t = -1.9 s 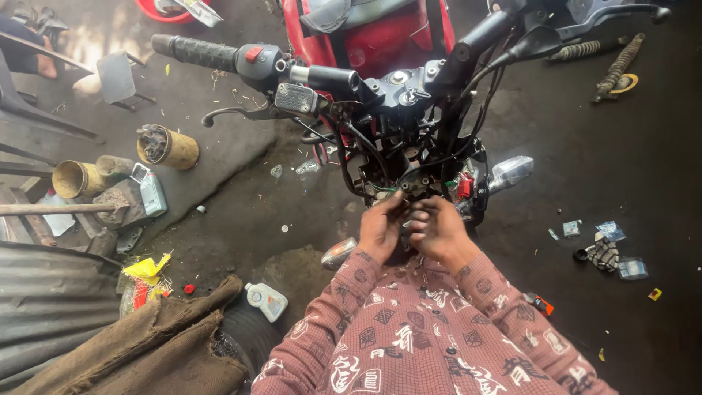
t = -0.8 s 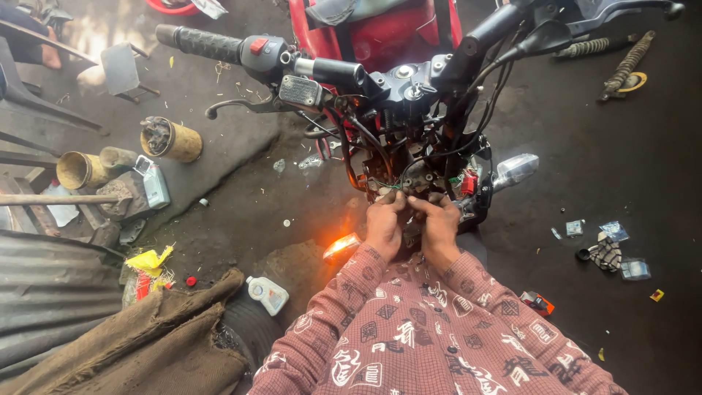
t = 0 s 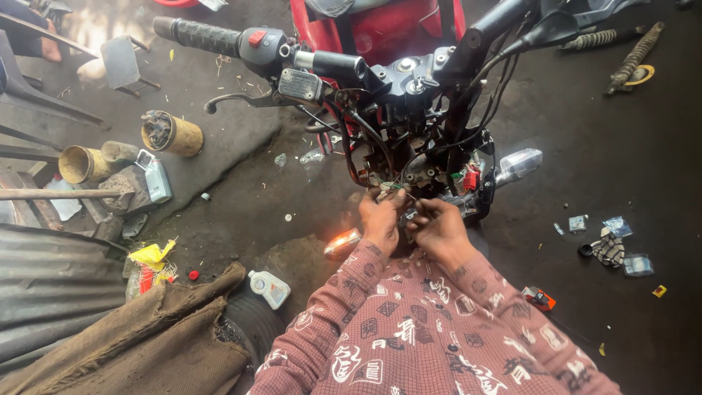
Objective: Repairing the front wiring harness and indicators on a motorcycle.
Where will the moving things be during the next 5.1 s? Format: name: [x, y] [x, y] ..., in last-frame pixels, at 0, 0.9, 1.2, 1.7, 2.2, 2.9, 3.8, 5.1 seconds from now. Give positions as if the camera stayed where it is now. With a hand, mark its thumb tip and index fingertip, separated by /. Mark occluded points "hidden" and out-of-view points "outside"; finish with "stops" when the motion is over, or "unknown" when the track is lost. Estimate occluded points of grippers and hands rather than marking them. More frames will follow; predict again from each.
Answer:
red-handled pliers: hidden hidden hidden hidden hidden hidden outside [417, 220]
front harness wires: [407, 194] [410, 192] [407, 192] [422, 182] [428, 172] [399, 187] [383, 183] [403, 186]
left hand: [400, 191]/[384, 186] [402, 189]/[390, 186] [398, 190]/[393, 189] [406, 186]/[402, 176] [417, 173]/[417, 167] [393, 193]/[392, 179] [386, 191]/[387, 186] [398, 188]/[398, 183]
right hand: [425, 201]/[423, 203] [416, 196]/[434, 190] [425, 199]/[430, 199] [447, 172]/[451, 169] [442, 173]/[447, 162] [402, 193]/[406, 184] outside [424, 254]/[409, 234]

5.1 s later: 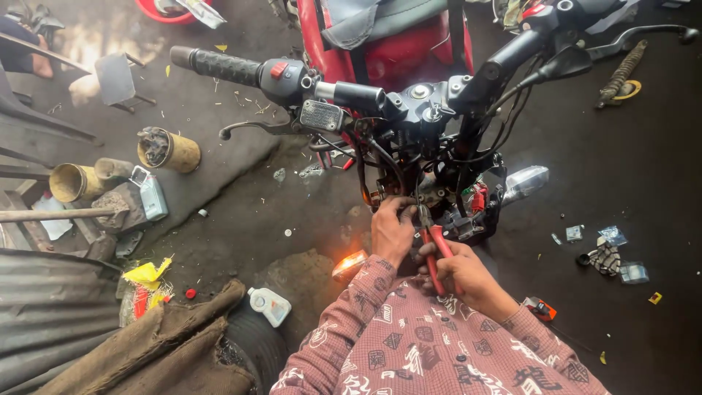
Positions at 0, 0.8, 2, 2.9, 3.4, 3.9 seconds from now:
right hand: [438, 272]/[423, 252] [444, 273]/[427, 253] [454, 278]/[433, 253] [450, 274]/[431, 254] [454, 272]/[442, 256] [456, 279]/[440, 256]

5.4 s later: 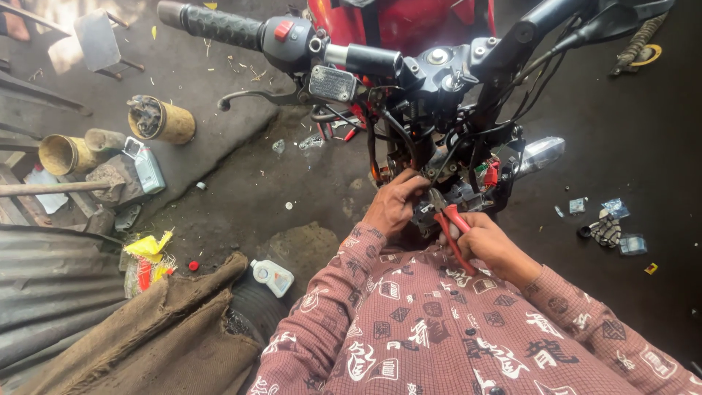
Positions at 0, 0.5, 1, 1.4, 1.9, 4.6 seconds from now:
red-handled pliers: [448, 219] [444, 222] [450, 225] [449, 226] [454, 229] outside
left hand: [409, 200]/[426, 183] [409, 202]/[426, 187] [410, 202]/[428, 189] [410, 204]/[428, 191] [403, 209]/[428, 193] [342, 98]/[344, 92]
right hand: [463, 246]/[448, 237] [465, 255]/[443, 232] [463, 255]/[441, 233] [470, 259]/[443, 234] [466, 261]/[443, 235] [420, 161]/[417, 144]

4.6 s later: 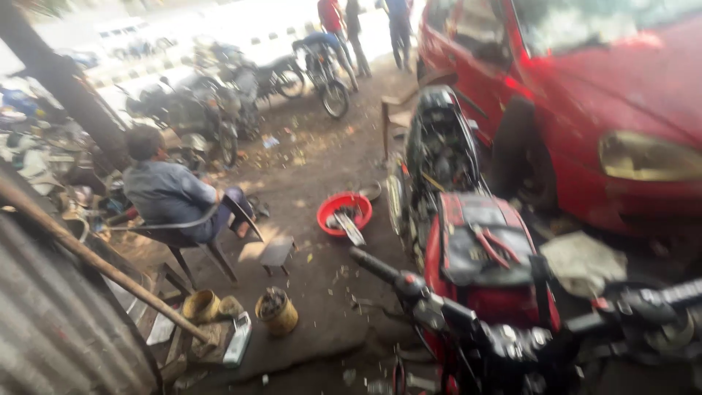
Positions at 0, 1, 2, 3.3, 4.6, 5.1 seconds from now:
left hand: [428, 316]/[430, 312] outside outside/[467, 374] outside/[517, 393] outside outside
right hand: outside/[489, 381] outside outside outside outside outside

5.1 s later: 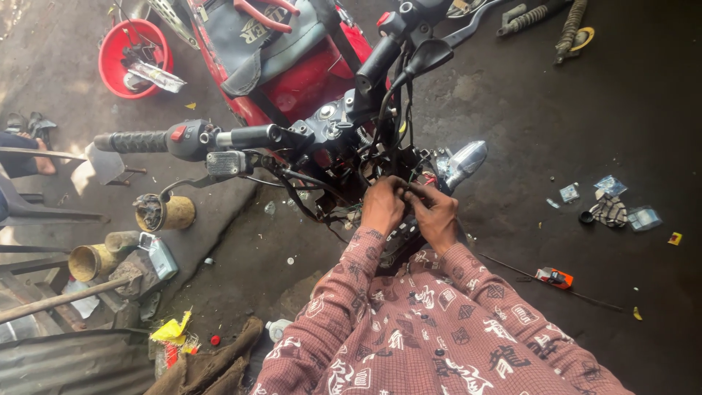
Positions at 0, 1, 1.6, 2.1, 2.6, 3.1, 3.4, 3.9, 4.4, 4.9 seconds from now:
front harness wires: [406, 188] [405, 182] [403, 188] [370, 210] [370, 213] [370, 213] [371, 214] [379, 211] [384, 211] [386, 206]
left hand: [399, 189]/[403, 183] [399, 183]/[403, 177] [382, 207]/[388, 184] [366, 219]/[366, 209] [365, 216]/[363, 209] [357, 220]/[361, 209] [355, 221]/[361, 208] [369, 216]/[369, 201] [369, 212]/[374, 200] [366, 209]/[366, 201]
right hand: [410, 193]/[410, 182] [412, 181]/[410, 176] [415, 193]/[417, 179] [376, 214]/[377, 212] [381, 214]/[377, 217] [387, 215]/[384, 219] [396, 216]/[393, 220] [391, 214]/[386, 220] [397, 215]/[392, 220] [412, 216]/[409, 212]

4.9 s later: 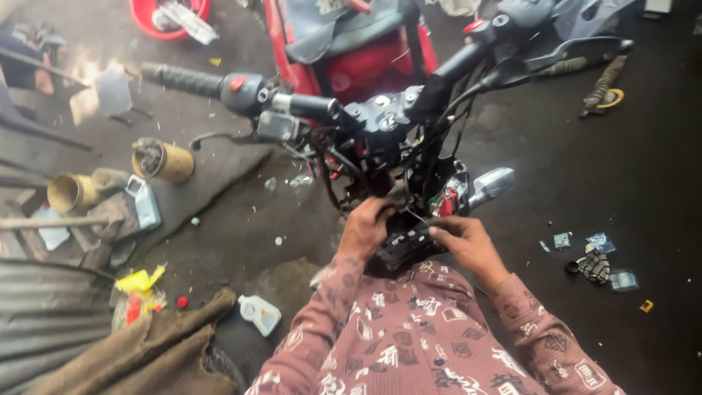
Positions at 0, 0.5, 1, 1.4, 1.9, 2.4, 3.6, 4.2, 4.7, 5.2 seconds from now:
front harness wires: [411, 213] [446, 208] [415, 187] [425, 192] [432, 190] stops
left hand: [391, 211]/[392, 202] [458, 218]/[452, 198] [413, 189]/[415, 182] [422, 187]/[420, 182] [424, 187]/[425, 183] [426, 191]/[427, 185] [427, 192]/[427, 188] [426, 197]/[428, 192] [431, 201]/[430, 192] [432, 199]/[432, 193]
right hand: [435, 228]/[430, 223] [458, 217]/[453, 202] [503, 203]/[502, 192] [435, 204]/[440, 192] [434, 199]/[441, 188] [433, 199]/[438, 186] [437, 195]/[434, 192] [438, 199]/[440, 185] [446, 200]/[438, 189] [440, 191]/[438, 186]

